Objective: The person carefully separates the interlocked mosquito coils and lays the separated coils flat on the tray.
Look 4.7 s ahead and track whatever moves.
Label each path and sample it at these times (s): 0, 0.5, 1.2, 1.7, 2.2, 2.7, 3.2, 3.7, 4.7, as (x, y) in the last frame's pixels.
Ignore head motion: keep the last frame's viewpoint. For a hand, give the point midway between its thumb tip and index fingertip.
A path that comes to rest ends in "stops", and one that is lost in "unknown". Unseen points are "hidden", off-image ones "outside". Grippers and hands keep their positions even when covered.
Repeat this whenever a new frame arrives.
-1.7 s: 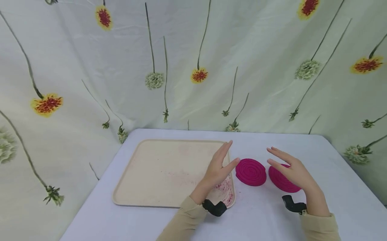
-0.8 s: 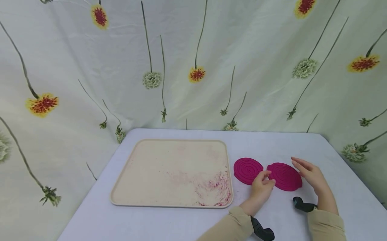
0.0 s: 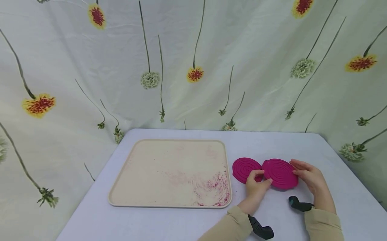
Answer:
magenta spiral mosquito coil: (280, 173) (261, 160) (221, 155) (216, 157) (216, 155) (213, 155) (216, 158) stops
magenta spiral mosquito coil: (280, 173) (261, 160) (221, 155) (216, 157) (216, 155) (215, 154) (217, 157) stops
left hand: (260, 175) (235, 160) (198, 153) (200, 154) (206, 150) (205, 152) (207, 154) stops
right hand: (282, 164) (269, 152) (228, 151) (219, 154) (213, 152) (211, 152) (212, 154) stops

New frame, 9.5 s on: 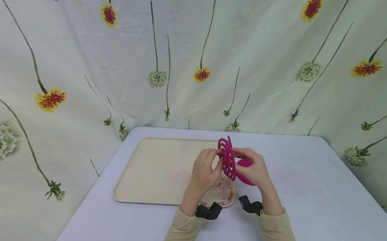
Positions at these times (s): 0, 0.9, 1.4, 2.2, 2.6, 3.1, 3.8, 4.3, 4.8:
left hand: (216, 155) (215, 150) (212, 148) (215, 153) (216, 154) stops

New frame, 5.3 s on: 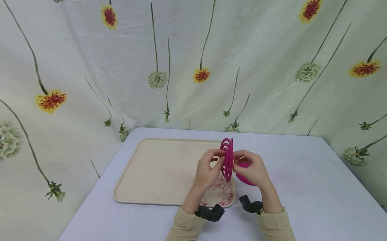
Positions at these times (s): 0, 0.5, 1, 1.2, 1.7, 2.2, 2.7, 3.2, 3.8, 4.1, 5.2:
magenta spiral mosquito coil: (226, 159) (225, 158) (222, 156) (221, 155) (221, 156) (213, 154) (215, 161) (216, 156) (217, 141) (218, 141) (213, 158)
magenta spiral mosquito coil: (229, 159) (231, 159) (234, 158) (235, 157) (237, 158) (238, 157) (242, 163) (237, 158) (241, 140) (242, 139) (235, 157)
left hand: (217, 155) (216, 155) (213, 154) (211, 152) (209, 152) (201, 149) (203, 156) (204, 151) (207, 144) (210, 147) (201, 152)
right hand: (223, 160) (226, 159) (228, 158) (229, 156) (229, 154) (232, 152) (236, 162) (232, 156) (234, 143) (236, 144) (234, 157)

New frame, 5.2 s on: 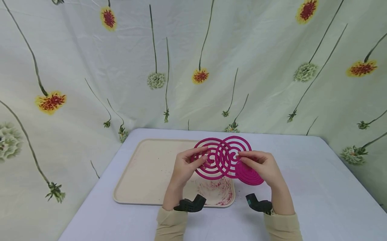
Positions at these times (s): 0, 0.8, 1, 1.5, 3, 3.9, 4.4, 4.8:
magenta spiral mosquito coil: (212, 158) (212, 143) (212, 139) (211, 157) (215, 140) (214, 155) (212, 147) (218, 160)
magenta spiral mosquito coil: (234, 157) (236, 138) (238, 133) (231, 144) (237, 130) (239, 150) (241, 148) (241, 151)
left hand: (200, 153) (200, 143) (200, 141) (199, 154) (206, 144) (200, 151) (199, 145) (205, 159)
right hand: (233, 157) (232, 144) (231, 142) (226, 151) (229, 142) (235, 153) (234, 155) (237, 158)

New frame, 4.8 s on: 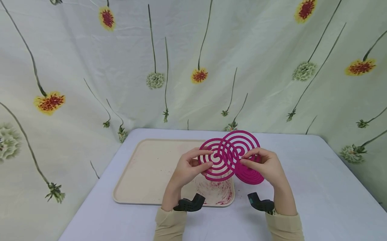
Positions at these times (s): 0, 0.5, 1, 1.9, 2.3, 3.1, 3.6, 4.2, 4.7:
magenta spiral mosquito coil: (217, 159) (211, 147) (210, 143) (210, 152) (209, 141) (210, 145) (204, 143) (203, 142) (195, 139)
magenta spiral mosquito coil: (240, 151) (240, 148) (242, 143) (241, 151) (243, 140) (243, 142) (241, 147) (235, 146) (223, 143)
left hand: (204, 159) (198, 147) (194, 140) (198, 149) (194, 139) (196, 144) (189, 146) (188, 144) (181, 142)
right hand: (236, 158) (233, 152) (234, 147) (236, 152) (237, 143) (239, 145) (236, 148) (237, 144) (230, 146)

